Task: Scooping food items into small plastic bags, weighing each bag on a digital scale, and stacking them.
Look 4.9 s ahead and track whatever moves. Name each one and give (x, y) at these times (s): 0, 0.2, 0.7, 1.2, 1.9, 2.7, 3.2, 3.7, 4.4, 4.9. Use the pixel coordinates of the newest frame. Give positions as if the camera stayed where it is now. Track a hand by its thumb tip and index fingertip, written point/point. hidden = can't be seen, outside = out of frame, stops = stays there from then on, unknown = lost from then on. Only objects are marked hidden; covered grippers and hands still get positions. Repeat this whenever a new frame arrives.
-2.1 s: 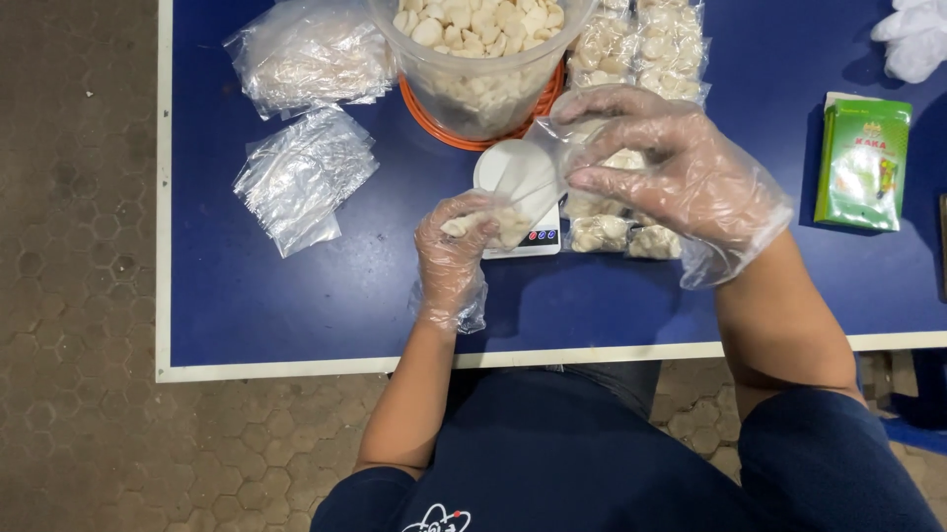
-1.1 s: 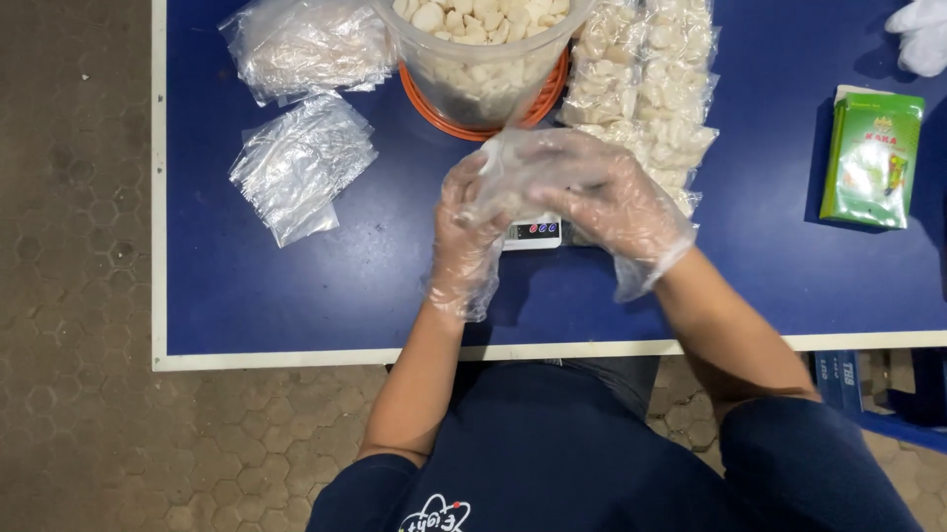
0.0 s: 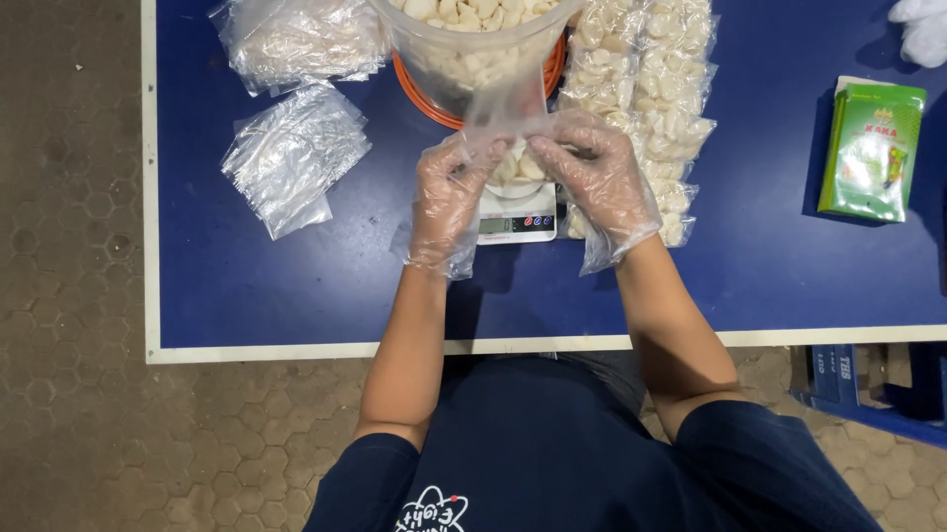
small clear bag filled with white slices: (513, 157) (516, 156) (520, 172) (515, 203) (531, 223) (523, 206) (522, 191) (521, 192) (545, 184) (701, 159)
left hand: (515, 140)/(514, 136) (497, 156)/(497, 127) (497, 138)/(516, 137) (434, 132)/(457, 107) (523, 206)/(524, 195) (504, 193)/(510, 180) (534, 195)/(516, 165) (505, 182)/(500, 173) (542, 190)/(536, 173) (437, 168)/(439, 155)
right hand: (525, 143)/(530, 130) (534, 145)/(547, 118) (525, 150)/(521, 148) (521, 190)/(526, 186) (529, 203)/(520, 183) (514, 227)/(503, 184) (522, 178)/(524, 159) (511, 202)/(501, 163) (550, 193)/(554, 166) (707, 153)/(717, 137)

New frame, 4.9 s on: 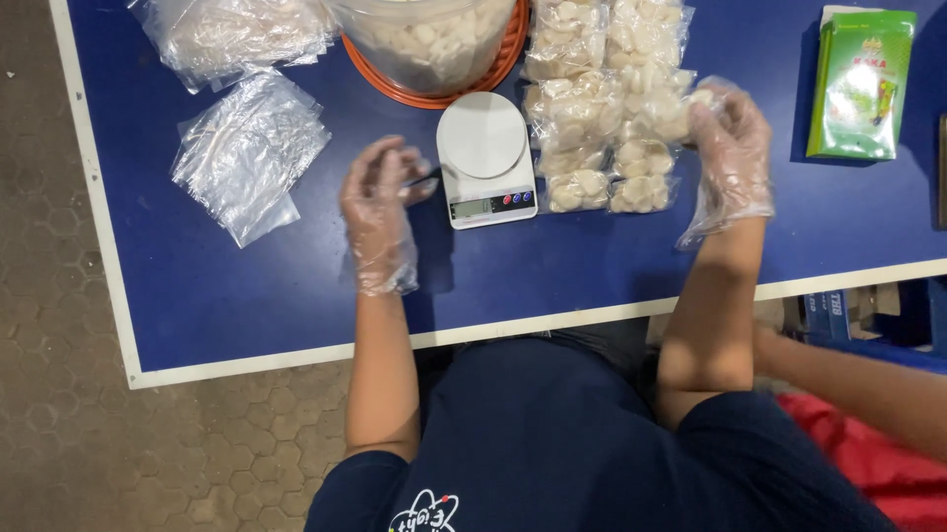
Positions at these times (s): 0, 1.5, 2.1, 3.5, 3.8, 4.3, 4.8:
small clear bag filled with white slices: (681, 115) (649, 131) stops
small clear plastic bag: hidden hidden hidden hidden hidden (248, 186) (77, 270)
stack of empty clear plastic bags: (252, 151) (262, 154) (264, 159) (237, 170) (244, 170) (257, 159) (268, 169)
left hand: (396, 156)/(397, 141) (246, 209)/(249, 210) (266, 190)/(258, 200) (293, 179)/(280, 170) (298, 175)/(298, 170) (180, 200)/(186, 187) (26, 312)/(25, 283)
right hand: (687, 107)/(697, 89) (331, 239)/(333, 206) (325, 144)/(328, 129) (303, 148)/(313, 153) (326, 153)/(331, 175) (323, 175)/(328, 185) (326, 165)/(335, 165)

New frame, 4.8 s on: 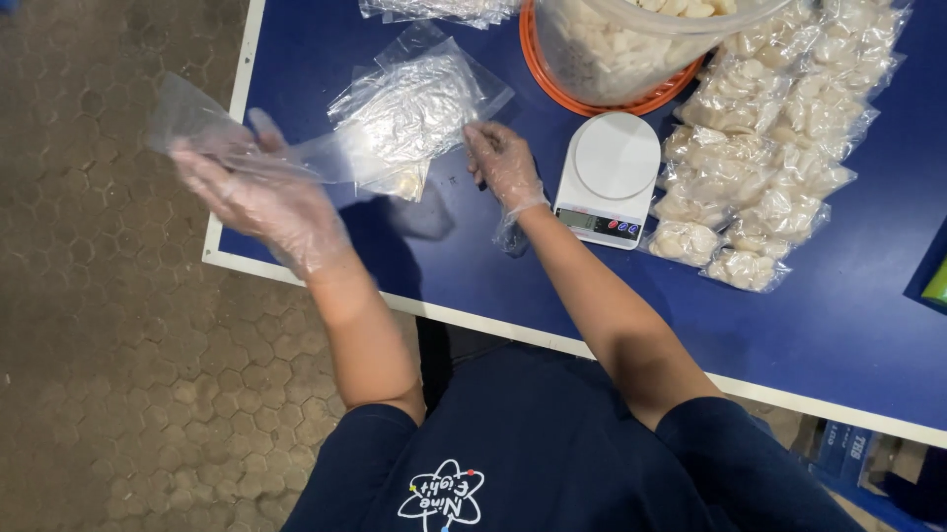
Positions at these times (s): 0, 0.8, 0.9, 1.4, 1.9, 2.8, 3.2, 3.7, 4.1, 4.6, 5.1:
small clear plastic bag: (244, 140) (549, 220) (564, 248) (640, 219) (666, 202) (645, 273) (634, 270) (670, 279) (655, 306) (595, 315) (575, 339)
left hand: (194, 162)/(198, 135) (439, 149)/(500, 194) (499, 144)/(558, 166) (662, 227)/(657, 212) (647, 224)/(647, 189) (668, 233)/(623, 243) (665, 240)/(618, 233) (666, 257)/(695, 210) (685, 235)/(652, 233) (625, 245)/(614, 253) (635, 203)/(632, 238)
right hand: (465, 127)/(467, 130) (590, 208)/(596, 188) (615, 202)/(623, 198) (660, 200)/(656, 193) (706, 247)/(794, 188) (703, 209)/(700, 201) (689, 225)/(691, 208) (685, 230)/(679, 224) (672, 238)/(664, 233) (643, 262)/(628, 258) (630, 259)/(597, 264)

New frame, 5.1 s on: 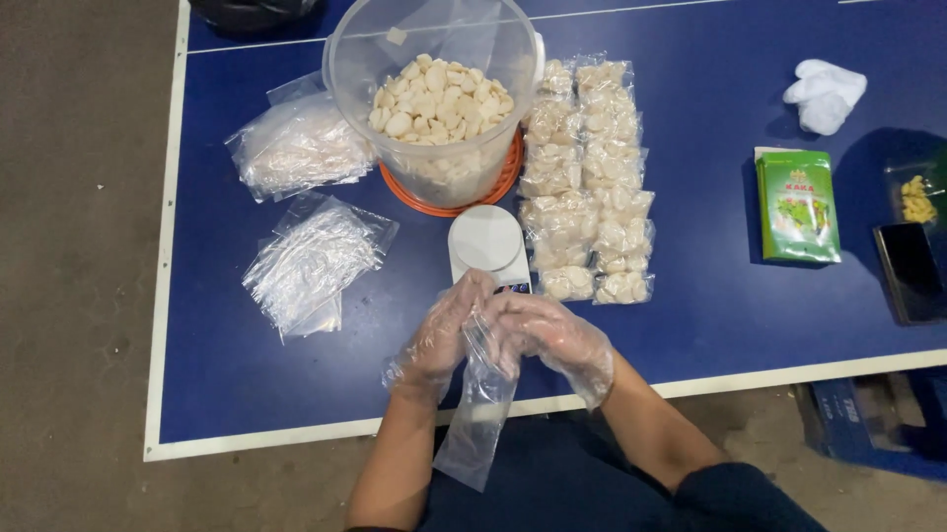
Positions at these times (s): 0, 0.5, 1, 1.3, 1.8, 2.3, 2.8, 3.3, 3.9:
small clear plastic bag: (481, 399) (509, 381) (516, 361) (503, 345) (434, 304) (406, 269) (412, 256) stops
left hand: (473, 276)/(490, 301) (536, 354)/(537, 324) (535, 410)/(524, 317) (530, 379)/(495, 298) (463, 297)/(428, 261) (424, 241)/(389, 225) (428, 235)/(393, 220) (426, 238)/(397, 221) (426, 235)/(402, 219)
right hand: (502, 317)/(481, 330) (531, 397)/(544, 378) (533, 377)/(517, 355) (515, 369)/(504, 355) (495, 283)/(479, 283) (436, 139)/(412, 81) (466, 132)/(455, 144) (458, 99)/(438, 103) (457, 104)/(449, 95)

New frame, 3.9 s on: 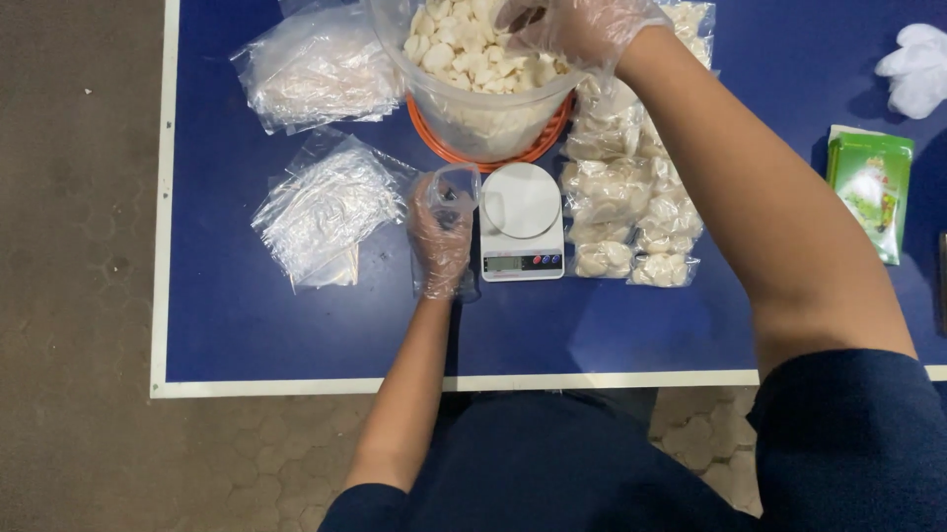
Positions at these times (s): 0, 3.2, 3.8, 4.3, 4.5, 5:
right hand: (513, 39)/(503, 26) (461, 75)/(432, 47) (503, 88)/(479, 112) (461, 40)/(450, 28) (464, 13)/outside (475, 186)/(432, 171)

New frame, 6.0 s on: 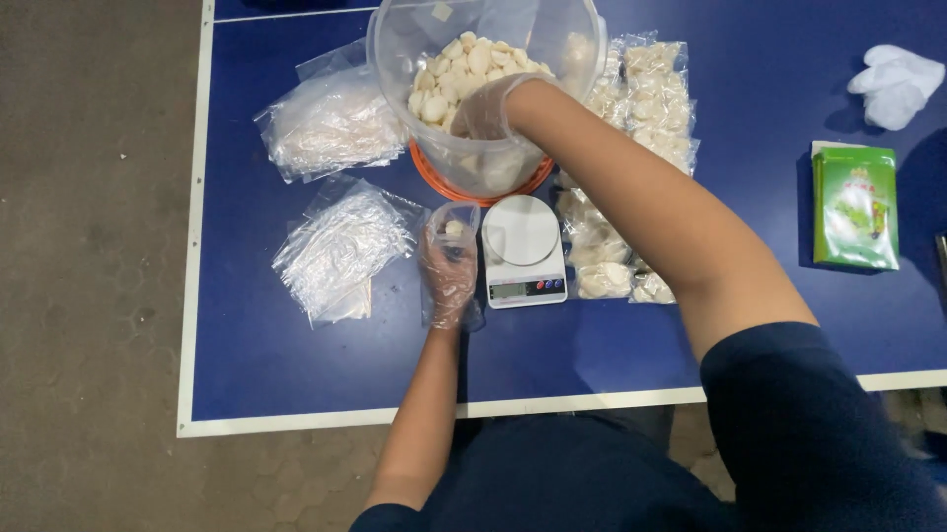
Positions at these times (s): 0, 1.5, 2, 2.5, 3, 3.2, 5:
left hand: (459, 230)/(443, 211) (461, 228)/(440, 210) (462, 227)/(443, 208) (468, 229)/(445, 209) (465, 228)/(443, 208) (469, 225)/(445, 206) (476, 214)/(435, 208)
right hand: (460, 139)/(456, 100) (451, 155)/(451, 150) (470, 119)/(456, 86) (491, 118)/(469, 118) (492, 80)/(483, 65) (480, 124)/(473, 98) (492, 41)/(478, 52)

